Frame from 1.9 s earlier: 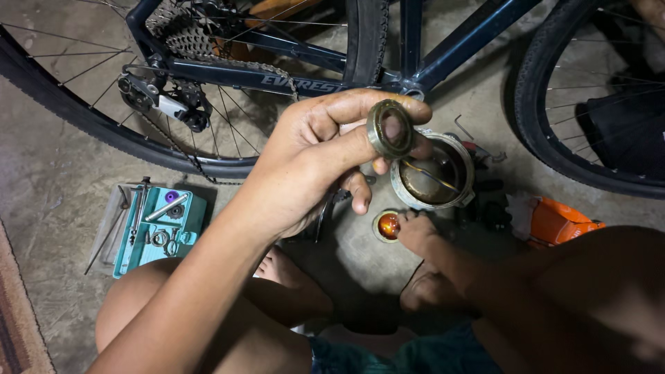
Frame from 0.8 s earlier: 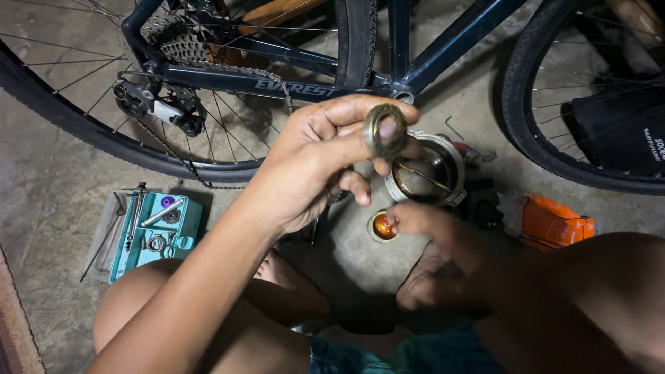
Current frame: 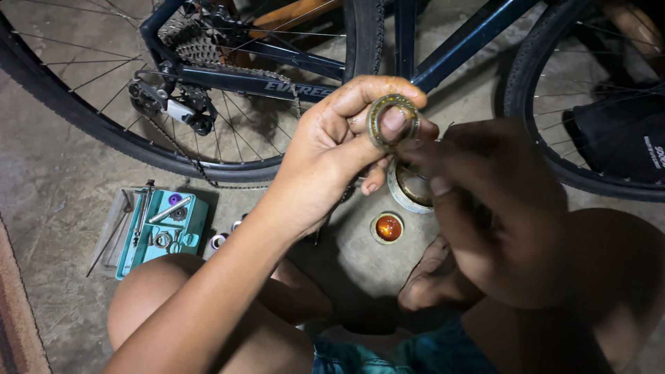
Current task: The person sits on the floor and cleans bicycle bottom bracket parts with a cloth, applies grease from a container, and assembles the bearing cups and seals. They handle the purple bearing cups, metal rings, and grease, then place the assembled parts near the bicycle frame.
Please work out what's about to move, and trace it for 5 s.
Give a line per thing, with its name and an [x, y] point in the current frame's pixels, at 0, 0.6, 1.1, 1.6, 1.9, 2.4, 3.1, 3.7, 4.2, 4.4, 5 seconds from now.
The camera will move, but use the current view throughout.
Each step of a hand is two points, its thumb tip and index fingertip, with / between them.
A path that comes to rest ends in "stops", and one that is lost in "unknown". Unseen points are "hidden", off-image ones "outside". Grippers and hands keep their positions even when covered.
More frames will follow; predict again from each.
greasy steel ball bearing: [394, 123] [399, 108] [408, 112] [409, 117] [415, 131] [417, 130] [412, 152] [421, 169] [431, 184] [430, 181] [436, 172]
left hand: [398, 116]/[415, 102] [392, 101]/[398, 89] [390, 106]/[397, 77] [390, 107]/[393, 77] [403, 120]/[393, 101] [397, 118]/[403, 95] [412, 141]/[418, 123] [422, 168]/[427, 140] [429, 191]/[454, 166] [435, 185]/[457, 165] [429, 175]/[462, 145]
right hand: [436, 183]/[416, 145] [404, 256]/[435, 140] [430, 217]/[441, 143] [444, 219]/[445, 157] [442, 228]/[448, 154] [470, 249]/[443, 167] [449, 276]/[484, 244] [429, 283]/[449, 231] [471, 218]/[469, 192] [497, 203]/[488, 190] [476, 211]/[475, 188]

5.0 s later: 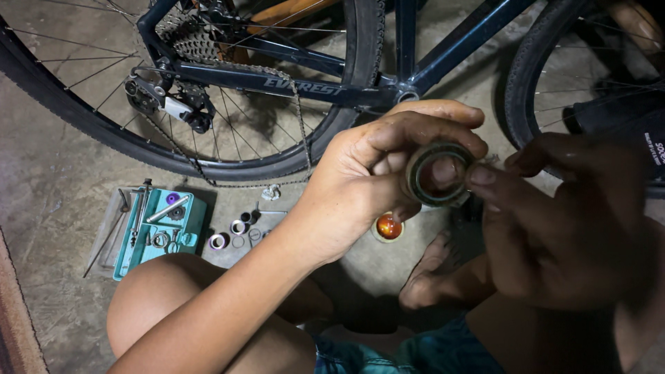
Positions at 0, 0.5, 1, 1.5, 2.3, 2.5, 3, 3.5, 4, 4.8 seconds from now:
greasy steel ball bearing: [441, 175] [443, 166] [467, 156] [472, 173] [472, 194] [471, 186] [478, 209] [470, 186] [480, 192] [478, 188]
left hand: [434, 178]/[468, 147] [427, 160]/[429, 141] [445, 168]/[445, 158] [422, 173]/[444, 161] [430, 179]/[445, 172] [436, 196]/[450, 183] [444, 213]/[484, 164] [457, 198]/[478, 149] [471, 230]/[474, 163] [472, 234]/[486, 159]
right hand: [480, 214]/[480, 190] [456, 222]/[484, 161] [510, 174]/[525, 140] [513, 181]/[510, 166] [522, 187]/[515, 173] [514, 187]/[496, 174] [524, 197]/[506, 186] [510, 200]/[503, 187] [505, 262]/[497, 226] [495, 245]/[495, 193]

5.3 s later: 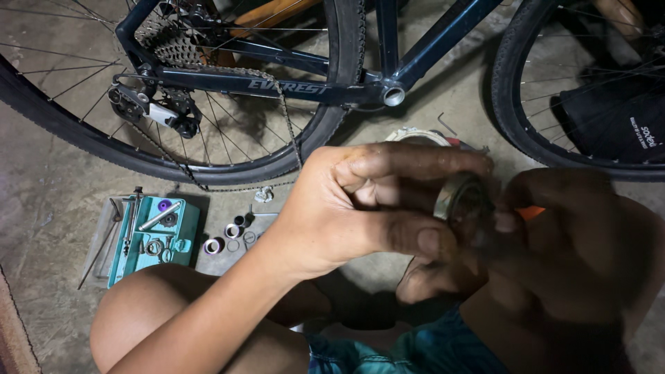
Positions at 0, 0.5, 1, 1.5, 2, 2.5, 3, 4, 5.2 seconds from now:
greasy steel ball bearing: [462, 206] [465, 190] [436, 172] [423, 160] [416, 168] [416, 159] [399, 168] [103, 138] [52, 166]
left hand: [440, 240]/[466, 167] [419, 198]/[449, 168] [413, 173]/[430, 168] [405, 159]/[413, 162] [402, 175]/[404, 150] [400, 171]/[404, 159] [383, 177]/[385, 161] [81, 146]/[88, 140] [32, 151]/[35, 176]
right hand: [483, 232]/[463, 232] [540, 245]/[487, 209] [500, 154]/[465, 155] [438, 178]/[428, 162] [439, 175]/[427, 159] [425, 186]/[423, 168] [418, 177]/[412, 151] [241, 230]/[241, 225] [275, 206]/[282, 202]

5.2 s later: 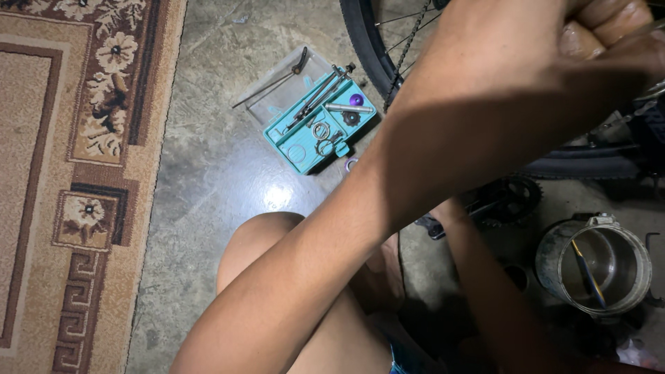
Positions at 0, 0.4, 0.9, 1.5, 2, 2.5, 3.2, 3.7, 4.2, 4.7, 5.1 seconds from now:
greasy steel ball bearing: [655, 88] hidden hidden hidden [607, 49] [632, 60] outside outside outside outside outside
thin dark bearing seal ring: hidden hidden hidden hidden hidden [503, 153] outside outside outside outside outside
left hand: [653, 45]/[559, 66] [636, 41]/[600, 58] [647, 41]/[617, 49] [596, 62]/[581, 72] [617, 27]/[538, 59] [624, 42]/[600, 39] outside outside outside outside outside
right hand: [416, 179]/[422, 179] [397, 181]/[403, 181] [381, 187]/[387, 186] [387, 184]/[394, 182] [403, 165]/[408, 165] [523, 163]/[514, 151] outside outside outside outside outside

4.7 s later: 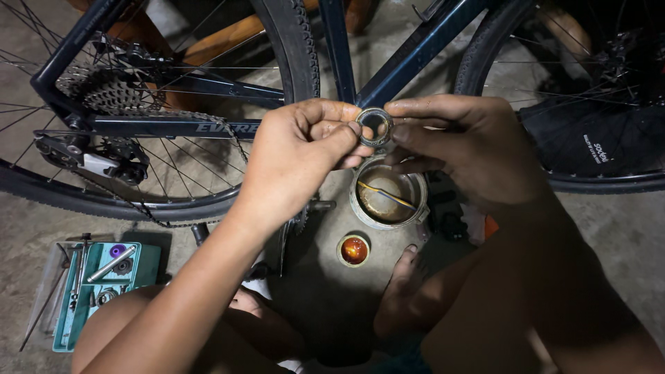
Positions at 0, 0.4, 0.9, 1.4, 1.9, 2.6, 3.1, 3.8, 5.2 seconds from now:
greasy steel ball bearing: [374, 127] [375, 138] [367, 159] [368, 139] [370, 173] [368, 158] [368, 163] [362, 160] [381, 153]
thin dark bearing seal ring: [374, 127] [375, 138] [367, 159] [368, 139] [370, 173] [368, 158] [365, 159] [362, 160] [381, 153]
left hand: [356, 126]/[364, 117] [355, 142]/[356, 130] [356, 168]/[347, 164] [353, 144]/[347, 144] [356, 176]/[356, 162] [357, 156]/[341, 154] [374, 162]/[350, 158] [348, 157]/[355, 164] [358, 154]/[369, 156]
right hand: [402, 130]/[389, 114] [397, 139]/[388, 124] [379, 159]/[369, 147] [386, 154]/[374, 146] [383, 184]/[374, 164] [377, 167]/[374, 158] [375, 173]/[372, 157] [376, 161]/[369, 130] [399, 160]/[392, 147]

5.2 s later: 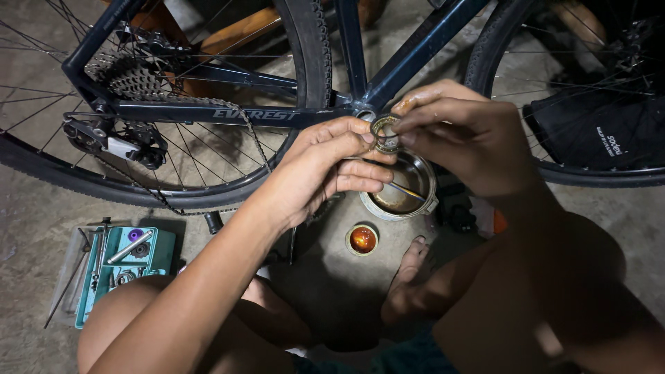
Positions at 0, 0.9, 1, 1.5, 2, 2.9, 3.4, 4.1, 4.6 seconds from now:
greasy steel ball bearing: [387, 134] [377, 133] [375, 129] [376, 138] [377, 150] [373, 139] [370, 150] [363, 145] [373, 142]
thin dark bearing seal ring: [387, 134] [377, 133] [375, 129] [376, 138] [377, 150] [373, 139] [370, 150] [363, 145] [373, 142]
left hand: [364, 135]/[376, 138] [365, 131]/[372, 135] [365, 133]/[373, 130] [367, 138]/[373, 136] [363, 158]/[366, 141] [356, 158]/[350, 152] [362, 144]/[348, 146] [361, 138]/[361, 147] [364, 155]/[368, 147]
right hand: [404, 140]/[397, 128] [401, 145]/[392, 133] [402, 142]/[397, 123] [394, 146]/[390, 141] [390, 157]/[387, 145] [387, 150]/[385, 144] [379, 160]/[379, 155] [378, 147]/[374, 137] [381, 133]/[376, 138]

